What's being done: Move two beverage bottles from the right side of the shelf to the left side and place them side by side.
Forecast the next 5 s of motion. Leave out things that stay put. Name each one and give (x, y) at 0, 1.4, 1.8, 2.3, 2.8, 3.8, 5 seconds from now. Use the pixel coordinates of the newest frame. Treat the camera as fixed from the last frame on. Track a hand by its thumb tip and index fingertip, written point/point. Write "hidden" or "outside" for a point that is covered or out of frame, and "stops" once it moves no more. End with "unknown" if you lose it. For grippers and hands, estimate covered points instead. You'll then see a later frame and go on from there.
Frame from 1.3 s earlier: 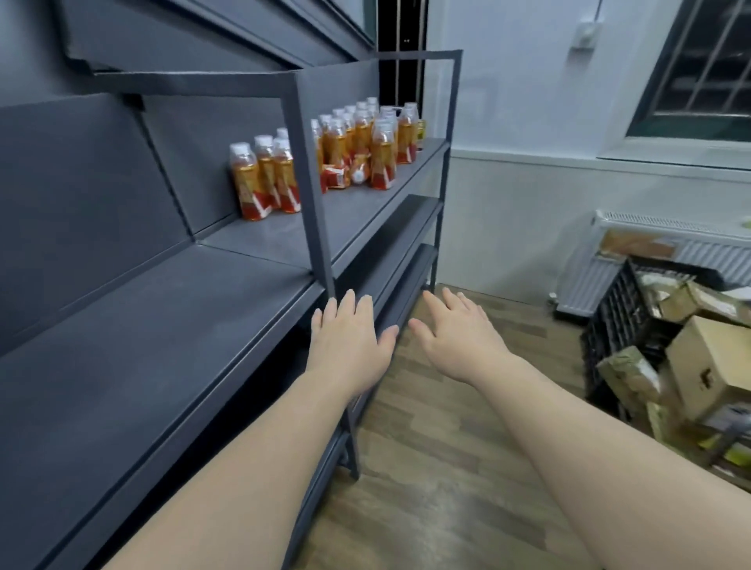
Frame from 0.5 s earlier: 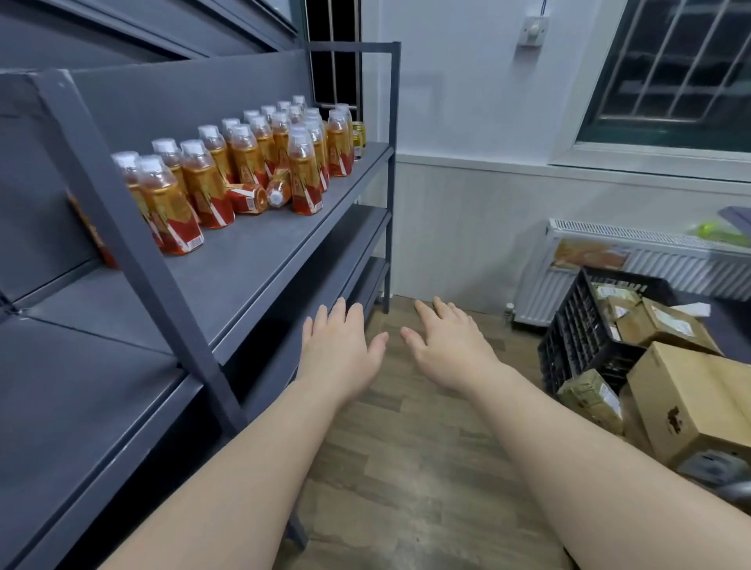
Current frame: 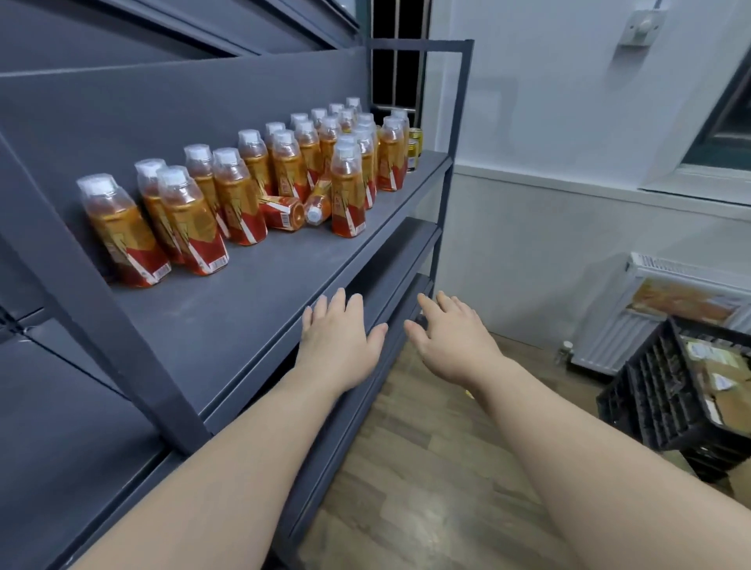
orange drink bottle with clear cap: (194, 223) (194, 223) (194, 223) (185, 217) (185, 215) (215, 244) (267, 375)
orange drink bottle with clear cap: (239, 199) (239, 199) (239, 199) (238, 191) (238, 191) (264, 215) (308, 318)
left hand: (381, 322)/(355, 296) (230, 238)/(196, 233) (221, 226)/(158, 228) (217, 224)/(165, 228) (217, 223)/(167, 227) (248, 250)/(192, 260) (299, 362)/(241, 404)
right hand: (409, 319)/(422, 292) (254, 227)/(259, 202) (232, 209)/(251, 174) (224, 206)/(240, 176) (225, 204)/(239, 177) (252, 232)/(254, 196) (308, 344)/(283, 295)

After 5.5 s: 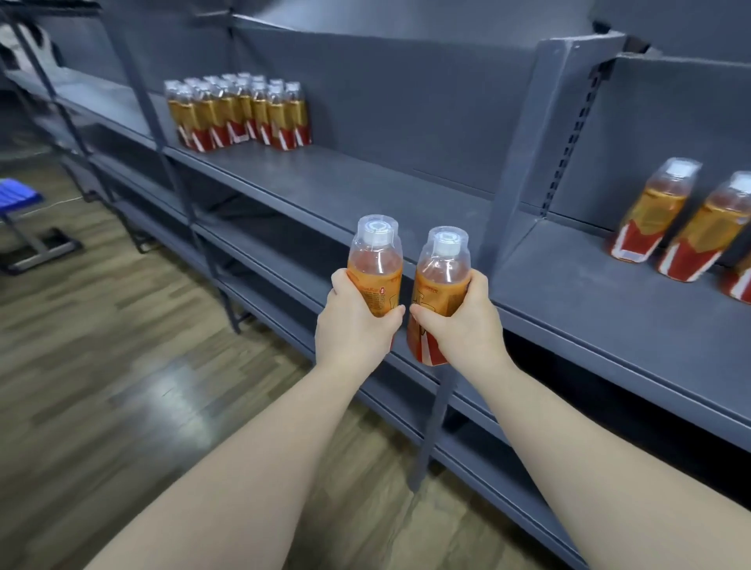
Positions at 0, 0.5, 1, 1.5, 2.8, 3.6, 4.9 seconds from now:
orange drink bottle with clear cap: (375, 275) (237, 226) (186, 196) (165, 168) (202, 117) (243, 115) (253, 118)
orange drink bottle with clear cap: (440, 293) (301, 237) (245, 200) (218, 172) (238, 125) (264, 122) (271, 127)
left hand: (404, 300)/(357, 274) (263, 247)/(223, 232) (213, 213)/(176, 202) (190, 181)/(156, 173) (217, 128)/(196, 119) (249, 125)/(238, 114) (253, 130)/(249, 119)
right hand: (413, 301)/(453, 269) (276, 245)/(311, 216) (224, 208)/(252, 183) (201, 178)/(224, 157) (223, 126)/(247, 112) (251, 124)/(276, 113) (254, 134)/(280, 127)

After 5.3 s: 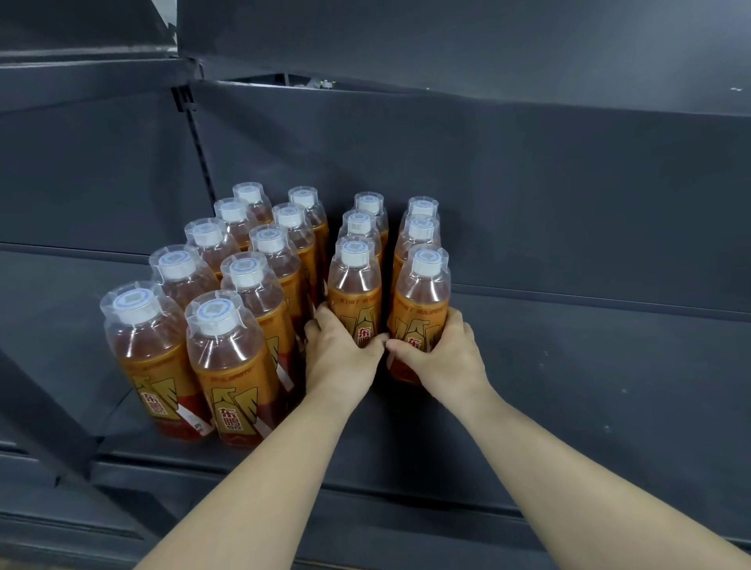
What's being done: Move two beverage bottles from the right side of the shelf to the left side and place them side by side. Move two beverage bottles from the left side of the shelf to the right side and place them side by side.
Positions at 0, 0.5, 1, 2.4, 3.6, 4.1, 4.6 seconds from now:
orange drink bottle with clear cap: (354, 299) (353, 295) (351, 291) (351, 293) (433, 345) hidden hidden
orange drink bottle with clear cap: (419, 309) (420, 308) (415, 299) (413, 300) (491, 344) hidden hidden
left hand: (380, 330)/(322, 299) (382, 330)/(332, 296) (376, 328)/(332, 293) (380, 331)/(331, 296) outside/(708, 411) outside outside
right hand: (387, 338)/(430, 306) (393, 336)/(431, 310) (391, 330)/(428, 302) (388, 337)/(426, 307) outside outside outside

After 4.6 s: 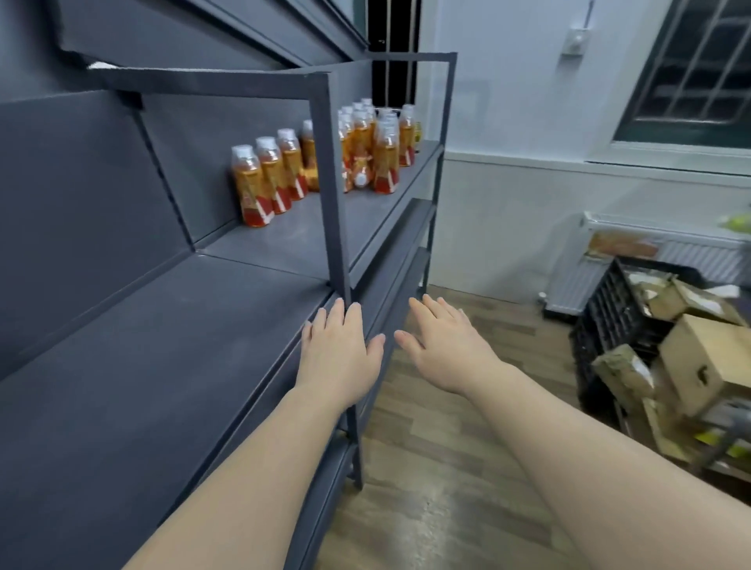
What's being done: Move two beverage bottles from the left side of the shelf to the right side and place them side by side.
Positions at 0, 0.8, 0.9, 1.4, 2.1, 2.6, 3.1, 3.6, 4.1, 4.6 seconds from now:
left hand: (378, 330)/(353, 302) (474, 256)/(449, 236) (476, 249)/(451, 230) (455, 210)/(435, 197) (399, 189)/(375, 180) (352, 197)/(325, 193) (311, 198)/(283, 195) (279, 199)/(257, 203) (265, 186)/(229, 187) (264, 186)/(226, 187)
right hand: (398, 329)/(412, 295) (491, 257)/(493, 239) (493, 252)/(496, 234) (467, 215)/(472, 202) (406, 187)/(402, 176) (359, 193)/(348, 183) (317, 193)/(305, 183) (288, 192)/(279, 175) (270, 188)/(265, 171) (268, 187)/(267, 173)

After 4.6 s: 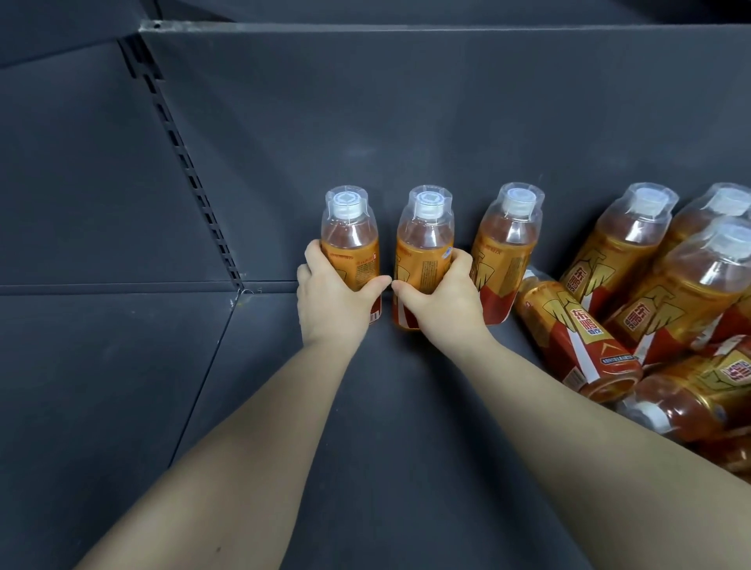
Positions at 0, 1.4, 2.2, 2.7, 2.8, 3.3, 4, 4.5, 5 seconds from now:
orange drink bottle with clear cap: (351, 250) (339, 278) (333, 288) (342, 306) (346, 313) (326, 439) outside hidden hidden
orange drink bottle with clear cap: (422, 254) (420, 289) (419, 305) (441, 338) (450, 351) (486, 535) outside hidden hidden
left hand: (388, 274)/(323, 241) (375, 307)/(314, 289) (371, 325)/(304, 290) (375, 348)/(310, 320) (381, 359)/(313, 327) (386, 534)/(274, 475) outside unknown
right hand: (395, 279)/(440, 250) (395, 314)/(440, 268) (374, 330)/(436, 284) (404, 353)/(465, 306) (410, 366)/(474, 318) (425, 548)/(495, 450) outside unknown

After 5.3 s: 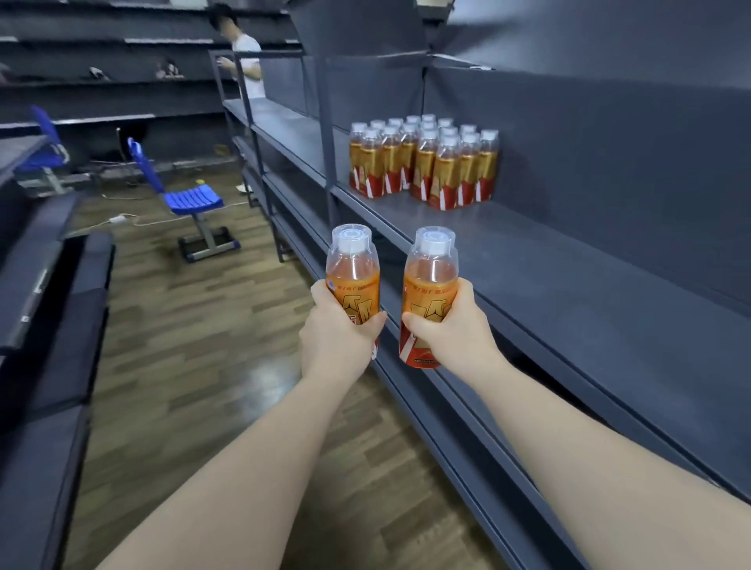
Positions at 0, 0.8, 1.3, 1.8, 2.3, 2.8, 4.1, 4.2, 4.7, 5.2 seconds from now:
orange drink bottle with clear cap: (353, 283) (298, 200) (337, 170) (388, 157) (399, 158) (404, 158) (405, 159) (405, 160) (400, 155) (393, 156)
orange drink bottle with clear cap: (428, 295) (346, 216) (378, 182) (423, 174) (427, 177) stops
left hand: (382, 307)/(338, 287) (318, 220)/(292, 207) (352, 187)/(329, 174) (402, 177)/(385, 162) (411, 179)/(402, 165) (415, 181)/(408, 164) (414, 185)/(408, 165) (415, 186)/(408, 166) (411, 180)/(401, 160) (420, 210)/(419, 187)
right hand: (404, 311)/(436, 282) (329, 225)/(355, 208) (363, 188)/(387, 177) (407, 178)/(435, 170) (413, 181)/(440, 176) (415, 182)/(445, 177) (414, 185)/(445, 177) (414, 186)/(444, 177) (408, 191)/(452, 187) (427, 225)/(459, 216)

